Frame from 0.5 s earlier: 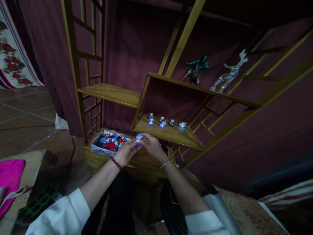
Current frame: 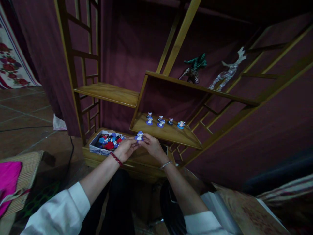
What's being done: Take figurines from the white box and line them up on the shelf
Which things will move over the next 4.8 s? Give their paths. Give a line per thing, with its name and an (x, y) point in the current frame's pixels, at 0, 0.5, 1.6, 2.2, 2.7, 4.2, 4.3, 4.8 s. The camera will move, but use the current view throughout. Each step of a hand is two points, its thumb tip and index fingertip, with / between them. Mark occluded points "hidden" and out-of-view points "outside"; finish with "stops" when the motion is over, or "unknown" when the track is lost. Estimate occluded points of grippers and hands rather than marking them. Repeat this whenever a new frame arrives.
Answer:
white figurine with purple base: (140, 136) (142, 136) (150, 131) (156, 130) (160, 131) (172, 128) stops
left hand: (140, 141)/(141, 138) (142, 140)/(143, 138) (147, 138)/(150, 132) (149, 138)/(154, 134) (152, 141)/(159, 134) (168, 140)/(167, 133) stops
right hand: (139, 142)/(139, 136) (141, 142)/(141, 137) (148, 135)/(149, 131) (154, 134)/(155, 130) (158, 134)/(159, 130) (170, 131)/(172, 129) stops

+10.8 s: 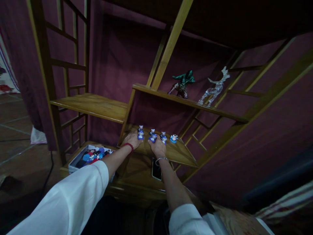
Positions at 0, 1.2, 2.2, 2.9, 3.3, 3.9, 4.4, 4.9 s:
right hand: (150, 140)/(156, 136) (149, 140)/(154, 135) (163, 141)/(172, 139) (160, 142)/(165, 139) (160, 143)/(165, 139) (159, 140)/(162, 134) (149, 140)/(157, 132) (149, 140)/(156, 134)

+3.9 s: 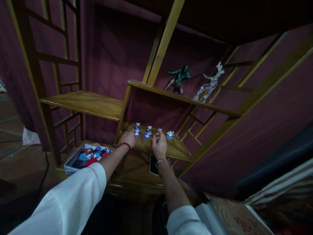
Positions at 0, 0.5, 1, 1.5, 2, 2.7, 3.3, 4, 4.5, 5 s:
left hand: (136, 136)/(136, 130) (136, 136)/(135, 130) (136, 136)/(136, 128) (136, 136)/(135, 128) (134, 145)/(137, 144) (127, 165)/(132, 154) unknown
right hand: (156, 137)/(159, 131) (146, 137)/(153, 129) (146, 137)/(152, 130) (147, 137)/(153, 131) (151, 143)/(150, 141) (134, 160)/(138, 150) (106, 172)/(105, 164) (100, 167)/(99, 169) (100, 166)/(98, 165) (100, 164)/(98, 166)

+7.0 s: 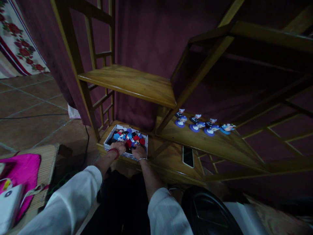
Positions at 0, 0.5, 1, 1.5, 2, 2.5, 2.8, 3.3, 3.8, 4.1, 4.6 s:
right hand: (133, 148)/(133, 145) (137, 147)/(137, 144) (136, 149)/(140, 142) (135, 149)/(137, 142) (135, 149)/(135, 144) (135, 148)/(134, 144) (135, 149)/(134, 144) (135, 148)/(133, 144) (134, 149)/(132, 143) (135, 149)/(132, 143) (135, 149)/(134, 141)

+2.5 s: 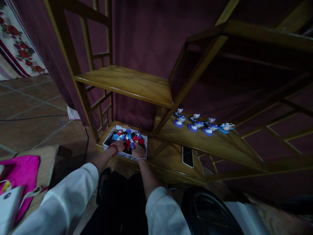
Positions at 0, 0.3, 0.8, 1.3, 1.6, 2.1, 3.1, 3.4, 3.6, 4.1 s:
right hand: (134, 149)/(133, 145) (134, 150)/(133, 144) (134, 149)/(132, 144) (134, 150)/(131, 144) (134, 150)/(131, 144) (134, 150)/(134, 141) (135, 148)/(131, 141) (134, 149)/(131, 141) (134, 148)/(130, 140) (133, 149)/(131, 139)

